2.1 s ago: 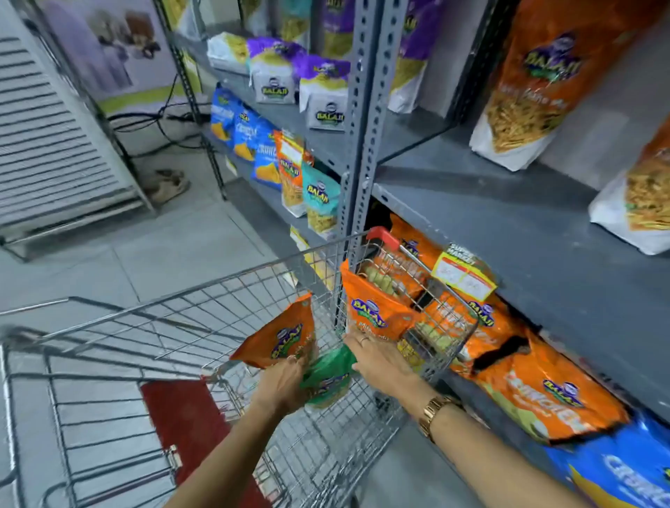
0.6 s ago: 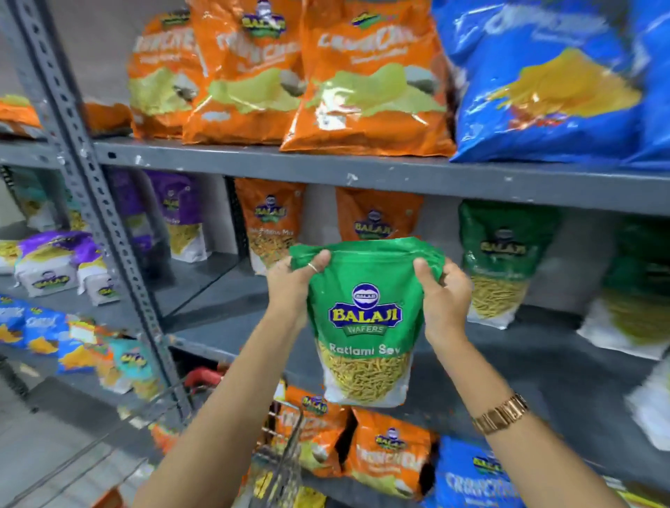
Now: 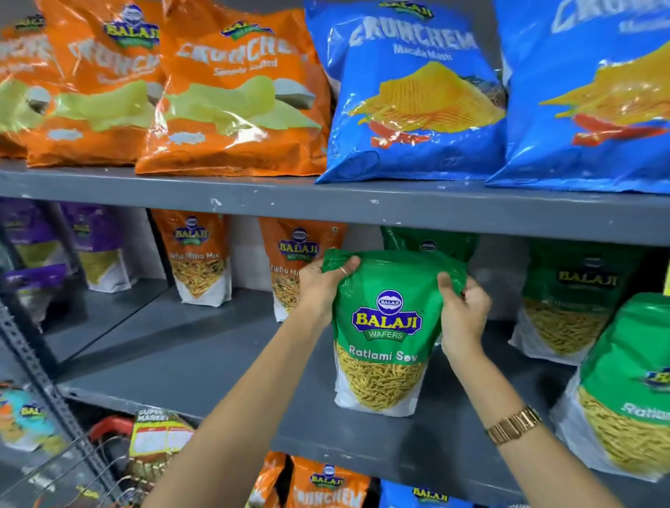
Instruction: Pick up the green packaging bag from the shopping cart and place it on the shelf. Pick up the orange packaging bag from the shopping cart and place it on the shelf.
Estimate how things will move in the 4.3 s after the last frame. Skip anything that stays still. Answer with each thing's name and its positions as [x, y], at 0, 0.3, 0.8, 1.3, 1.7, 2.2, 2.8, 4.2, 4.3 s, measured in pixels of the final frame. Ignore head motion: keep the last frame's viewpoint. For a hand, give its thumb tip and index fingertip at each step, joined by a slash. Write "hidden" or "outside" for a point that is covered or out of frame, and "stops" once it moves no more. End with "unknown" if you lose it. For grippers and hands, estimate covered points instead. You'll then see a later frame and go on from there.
green Balaji Ratlami Sev bag: [385, 331] [382, 329] [397, 348] [397, 348] [397, 348] [397, 348] [397, 348] [397, 348] hidden
orange Balaji Tikha Mitha Mix bag: outside outside outside outside outside outside [144, 345] [243, 302] [243, 302]
left hand: [357, 262]/[352, 259] [331, 265]/[331, 261] [131, 389]/[134, 388] outside outside outside [66, 257]/[49, 260] outside outside
right hand: [439, 272]/[438, 272] [424, 276]/[436, 263] [225, 387]/[216, 386] [107, 507]/[112, 485] outside/[127, 506] [82, 466]/[87, 464] [171, 272]/[178, 262] [49, 424]/[46, 409] [23, 470]/[18, 454]

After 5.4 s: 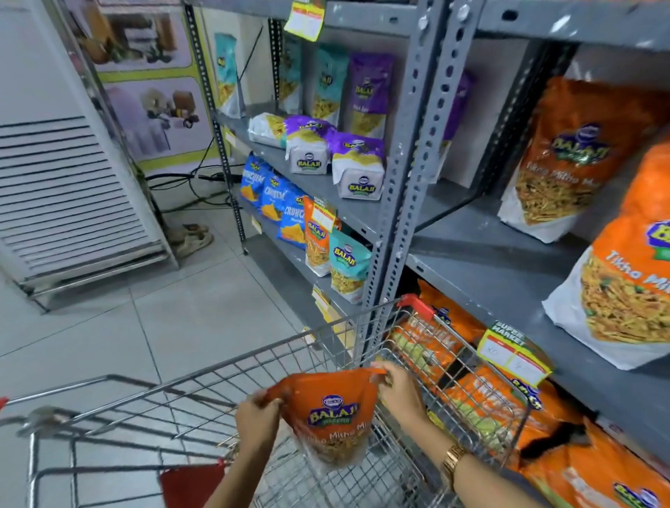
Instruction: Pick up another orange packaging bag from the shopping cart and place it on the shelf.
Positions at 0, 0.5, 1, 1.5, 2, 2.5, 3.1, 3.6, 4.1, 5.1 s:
orange Balaji Tikha Mitha Mix bag: [628, 272] [628, 272] [628, 272] [628, 272] [628, 272] [628, 272] [628, 272] outside outside outside
orange Balaji Tikha Mitha Mix bag: [332, 416] [461, 261] [528, 182] [492, 176] [478, 180] [510, 195] [512, 201] stops
left hand: [293, 391]/[294, 398] [416, 168]/[397, 200] [489, 95]/[494, 111] [464, 100]/[444, 115] [436, 191]/[443, 209] [454, 219]/[469, 226] [479, 240]/[483, 253] [588, 295]/[566, 285] [632, 333]/[611, 318] outside
right hand: [374, 372]/[370, 374] [535, 215]/[554, 235] [616, 139]/[600, 154] [559, 146]/[551, 160] [489, 206]/[487, 204] [531, 223]/[518, 223] [621, 265]/[617, 255] [650, 337]/[649, 342] outside outside

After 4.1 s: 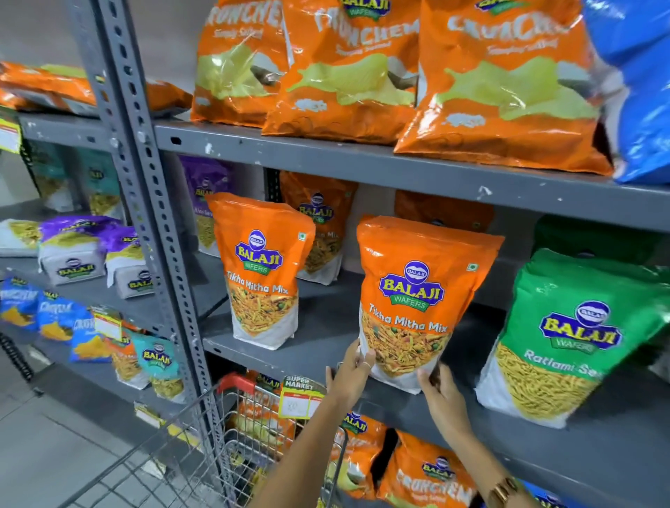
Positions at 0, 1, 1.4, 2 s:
green Balaji Ratlami Sev bag: [568, 340] [556, 338] [556, 340] [595, 353]
left hand: [368, 347]/[362, 338] [488, 373]/[482, 378] [517, 385]/[490, 374] [559, 397]/[528, 384]
right hand: [418, 370]/[421, 362] [566, 398]/[591, 404] [583, 408]/[583, 399] [624, 428]/[622, 423]

